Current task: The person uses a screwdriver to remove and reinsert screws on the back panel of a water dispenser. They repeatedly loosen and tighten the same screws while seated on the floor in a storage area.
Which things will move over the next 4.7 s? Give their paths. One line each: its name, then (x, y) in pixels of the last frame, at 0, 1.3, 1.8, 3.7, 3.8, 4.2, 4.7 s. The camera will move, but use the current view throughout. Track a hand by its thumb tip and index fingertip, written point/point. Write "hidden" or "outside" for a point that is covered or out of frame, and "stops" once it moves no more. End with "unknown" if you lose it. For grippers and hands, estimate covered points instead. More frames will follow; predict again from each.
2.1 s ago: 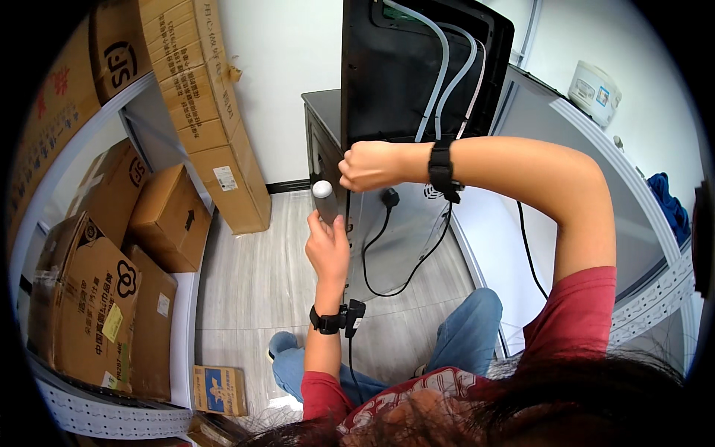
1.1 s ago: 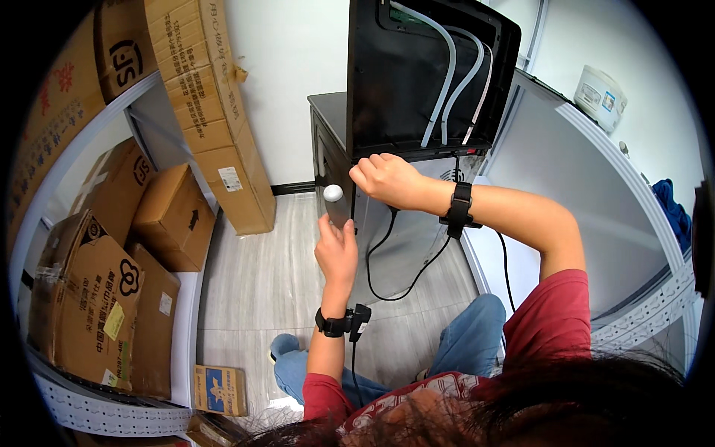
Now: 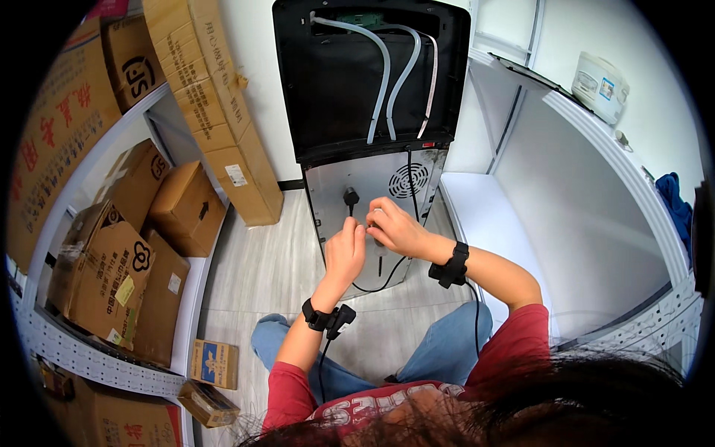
gray and white screwdriver: (378, 242) (437, 222) (441, 230) hidden hidden hidden (461, 203)
left hand: (362, 227)/(359, 230) (323, 192)/(293, 186) (317, 188)/(289, 183) (424, 216)/(429, 214) (423, 215)/(429, 213) (430, 203)/(435, 203) (446, 198)/(445, 195)
right hand: (371, 230)/(371, 221) (433, 188)/(451, 155) (430, 192)/(446, 160) (446, 222)/(442, 218) (446, 221)/(443, 216) (450, 211)/(447, 204) (467, 211)/(465, 196)

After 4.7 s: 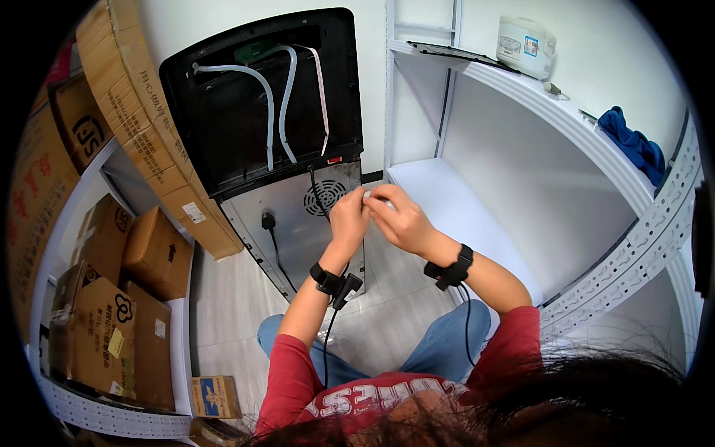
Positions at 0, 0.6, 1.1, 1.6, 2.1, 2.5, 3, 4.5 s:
gray and white screwdriver: (377, 202) (399, 194) (400, 194) (402, 194) (398, 193) (396, 191) (396, 191) (387, 183)
left hand: (367, 199)/(366, 196) (387, 196)/(390, 182) (392, 197)/(396, 178) (392, 202)/(396, 178) (380, 193)/(374, 172) (383, 192)/(378, 173) (383, 191)/(378, 173) (377, 185)/(372, 164)
right hand: (377, 210)/(369, 197) (400, 208)/(405, 191) (400, 204)/(406, 189) (401, 206)/(406, 190) (403, 208)/(408, 192) (400, 206)/(406, 191) (400, 205)/(405, 190) (390, 205)/(392, 182)

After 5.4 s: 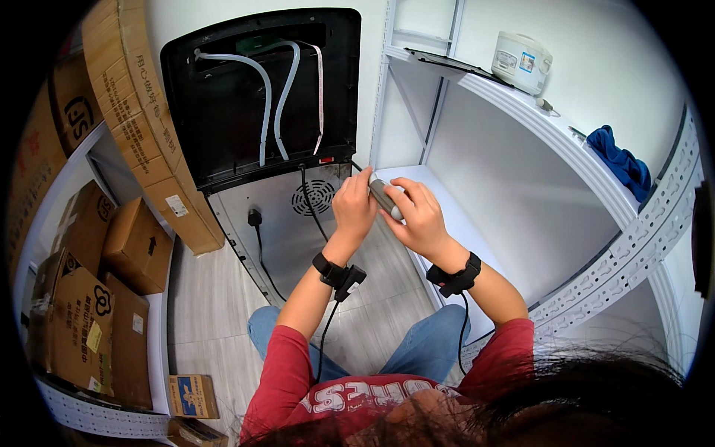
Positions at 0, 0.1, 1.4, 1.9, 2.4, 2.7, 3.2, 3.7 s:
gray and white screwdriver: (381, 192) (383, 193) (309, 221) (325, 233) (352, 234) (353, 236) hidden hidden
left hand: (371, 189)/(371, 167) (371, 188)/(371, 168) (317, 200)/(300, 192) (335, 219)/(323, 207) (352, 232)/(346, 222) (360, 234)/(353, 228) (331, 258)/(343, 271) (361, 262)/(355, 260)
right hand: (387, 206)/(390, 188) (387, 209)/(390, 190) (349, 165)/(354, 161) (347, 164)/(352, 162) (345, 215)/(346, 211) (347, 216)/(346, 218) (343, 259)/(347, 260) (343, 235)/(353, 251)

